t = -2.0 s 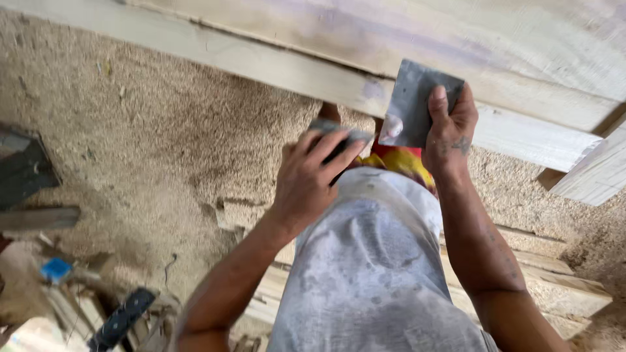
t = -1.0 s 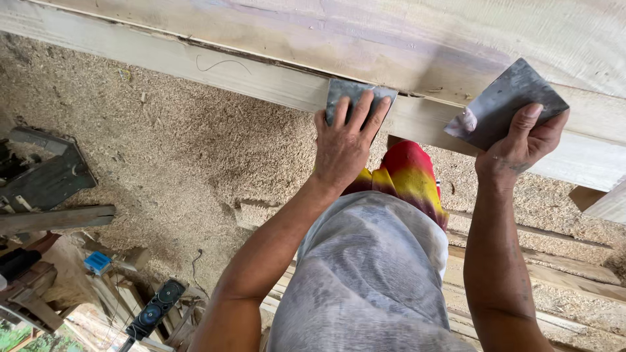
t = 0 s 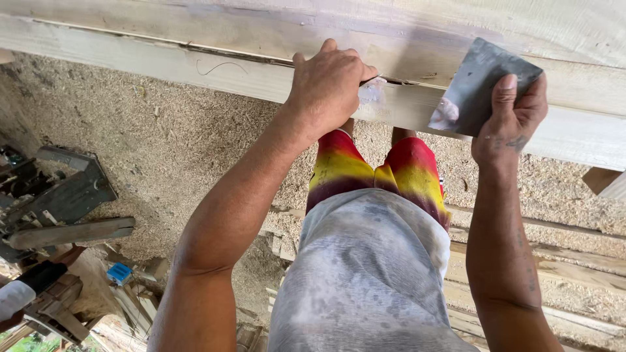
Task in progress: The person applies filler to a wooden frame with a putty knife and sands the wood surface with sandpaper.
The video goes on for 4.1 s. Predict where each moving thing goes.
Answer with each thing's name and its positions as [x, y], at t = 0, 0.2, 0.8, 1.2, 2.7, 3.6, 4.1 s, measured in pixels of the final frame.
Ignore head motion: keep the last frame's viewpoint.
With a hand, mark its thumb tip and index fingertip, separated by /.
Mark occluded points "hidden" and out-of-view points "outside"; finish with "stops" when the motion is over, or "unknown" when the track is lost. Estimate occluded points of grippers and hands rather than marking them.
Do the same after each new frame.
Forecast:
dark square metal putty scraper: [369, 79] [373, 82] [376, 93] [393, 78] [343, 38] [333, 96] [356, 42]
light gray square metal putty scraper: [484, 88] [469, 88] [511, 59] [508, 74] stops
left hand: [345, 86]/[372, 75] [347, 89]/[378, 78] [358, 97]/[385, 99] [378, 69]/[394, 75] [356, 78]/[355, 84] [337, 122]/[357, 98] [345, 65]/[353, 65]
right hand: [511, 77]/[503, 83] [490, 71]/[483, 73] [546, 50]/[532, 50] [536, 76]/[533, 70] [535, 76]/[530, 73] [533, 70]/[530, 71] [532, 77]/[524, 76]

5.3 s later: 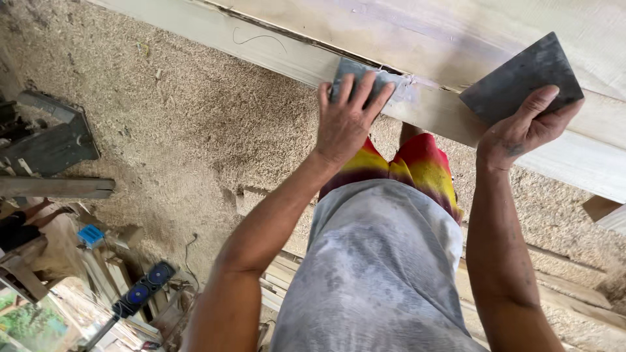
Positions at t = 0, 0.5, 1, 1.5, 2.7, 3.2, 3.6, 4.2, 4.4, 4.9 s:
dark square metal putty scraper: [364, 86] [353, 73] [369, 106] [427, 150] [335, 79] [335, 85] [347, 99] [427, 106] [469, 110] [599, 121]
light gray square metal putty scraper: [522, 82] [523, 72] [519, 86] [472, 125] [522, 113] [524, 106] [518, 113] outside outside outside
left hand: [363, 105]/[388, 85] [353, 104]/[379, 83] [381, 128]/[396, 99] [416, 169]/[452, 163] [345, 94]/[356, 64] [356, 107]/[357, 81] [361, 118]/[367, 88] [497, 42]/[526, 25] outside [575, 126]/[607, 130]
right hand: [548, 93]/[546, 86] [549, 88]/[549, 82] [551, 92]/[547, 86] [487, 119]/[481, 106] [552, 104]/[551, 99] [555, 96]/[553, 88] [547, 104]/[543, 101] outside outside outside

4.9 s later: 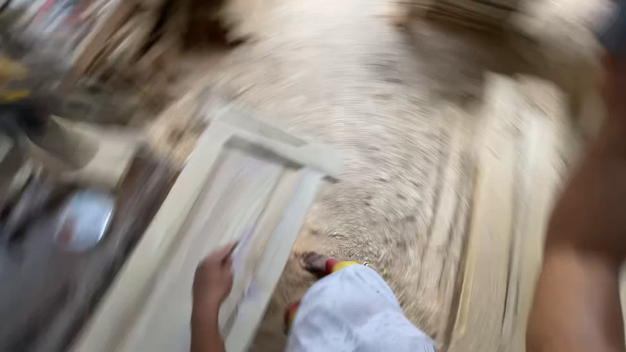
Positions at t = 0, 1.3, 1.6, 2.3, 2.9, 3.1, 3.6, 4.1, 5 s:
dark square metal putty scraper: [231, 252] [200, 328] [221, 334] [226, 325] outside outside [259, 340] [265, 314] outside
light gray square metal putty scraper: [614, 27] hidden [284, 178] [332, 234] [321, 239] [303, 248] [282, 262] [259, 290] [252, 342]
left hand: [232, 261]/[237, 245] [196, 340]/[197, 314] [232, 335]/[237, 320] [243, 334]/[244, 335] outside outside/[243, 350] [277, 331]/[259, 324] [272, 326]/[264, 307] outside
right hand: [580, 40]/[559, 45] [235, 83]/[229, 84] [284, 166]/[276, 165] [322, 225]/[315, 225] [310, 232]/[302, 232] [294, 242]/[286, 241] [271, 256]/[265, 257] [247, 285]/[244, 286] [235, 350]/[238, 351]

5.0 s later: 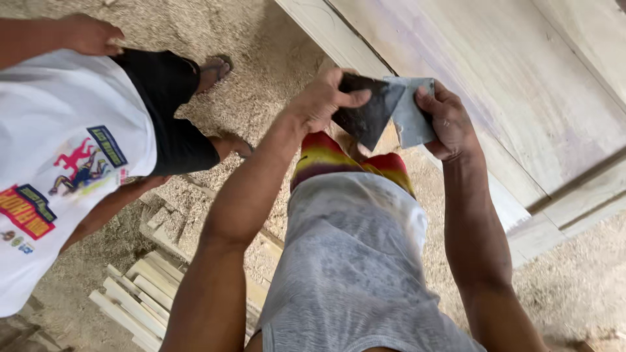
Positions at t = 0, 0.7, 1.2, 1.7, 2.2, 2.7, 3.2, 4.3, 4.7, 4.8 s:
dark square metal putty scraper: [367, 110] [402, 98] [373, 68] [379, 78] [374, 83] [367, 79] [361, 77] [444, 125] [452, 248] [442, 265]
light gray square metal putty scraper: [411, 110] [458, 91] outside [568, 183] [466, 188] [469, 188] [469, 191] outside [472, 217] [468, 241]
left hand: [366, 95]/[366, 83] [413, 93]/[415, 74] [372, 60]/[381, 52] [366, 89]/[387, 77] [371, 101]/[392, 85] [362, 101]/[386, 89] [355, 100]/[377, 88] [425, 132]/[463, 123] [418, 255]/[454, 278] [406, 269]/[440, 294]
right hand: [419, 89]/[409, 86] [471, 70]/[464, 74] outside [576, 181]/[572, 187] [484, 186]/[483, 185] [485, 187]/[484, 187] [485, 189]/[484, 188] outside [479, 227]/[476, 214] [474, 251]/[472, 238]

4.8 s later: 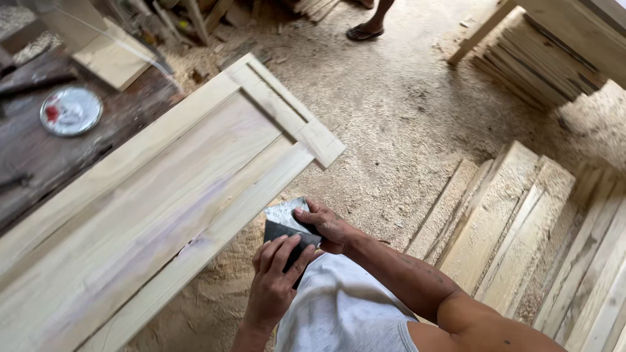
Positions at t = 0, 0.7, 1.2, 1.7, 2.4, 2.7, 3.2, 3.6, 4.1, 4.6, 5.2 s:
dark square metal putty scraper: [291, 242] [297, 162] [390, 145] [353, 110] [317, 159] [215, 249] [189, 249] [185, 221] [195, 251] [304, 143] [340, 10]
light gray square metal putty scraper: [288, 213] [341, 188] [397, 102] [388, 99] [341, 110] [372, 105] [380, 134] [383, 129] [367, 115] [353, 77] [341, 29]
left hand: [301, 269]/[311, 247] [282, 142]/[293, 148] [374, 127]/[373, 137] [359, 93]/[339, 104] [316, 150]/[303, 159] [219, 251]/[210, 247] [197, 257]/[189, 244] [204, 237]/[193, 220] [230, 245]/[225, 232] [300, 142]/[296, 143] [345, 14]/[340, 21]
right hand: [294, 210]/[288, 209] [341, 168]/[337, 183] [394, 86]/[389, 102] [374, 82]/[376, 94] [337, 100]/[335, 107] [369, 95]/[373, 101] [376, 121]/[382, 128] [379, 114]/[379, 118] [373, 107]/[370, 113] [355, 70]/[350, 77] [349, 27]/[342, 37]

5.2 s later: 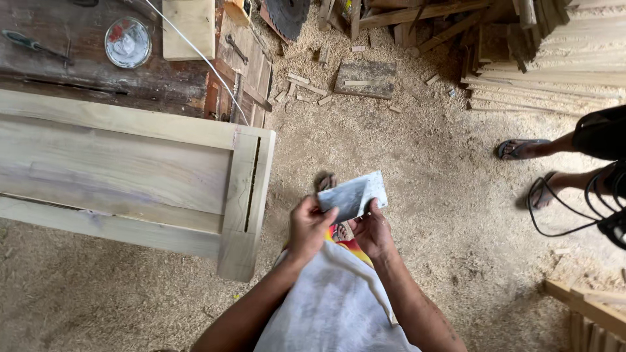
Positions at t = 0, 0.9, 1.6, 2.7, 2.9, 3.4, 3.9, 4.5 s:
dark square metal putty scraper: [341, 199] [524, 155] [507, 134] [505, 96] [503, 106] [489, 99] [484, 77] [483, 91]
light gray square metal putty scraper: [370, 192] [511, 126] [492, 123] [495, 86] [495, 96] [481, 88] [476, 69] [476, 81]
left hand: [337, 210]/[330, 208] [349, 122]/[343, 124] outside outside outside outside outside outside
right hand: [377, 199]/[362, 198] [531, 130]/[523, 128] [497, 112]/[489, 119] [507, 81]/[500, 89] [502, 90]/[495, 99] [493, 84]/[487, 89] [489, 65]/[479, 76] [489, 76]/[478, 89]

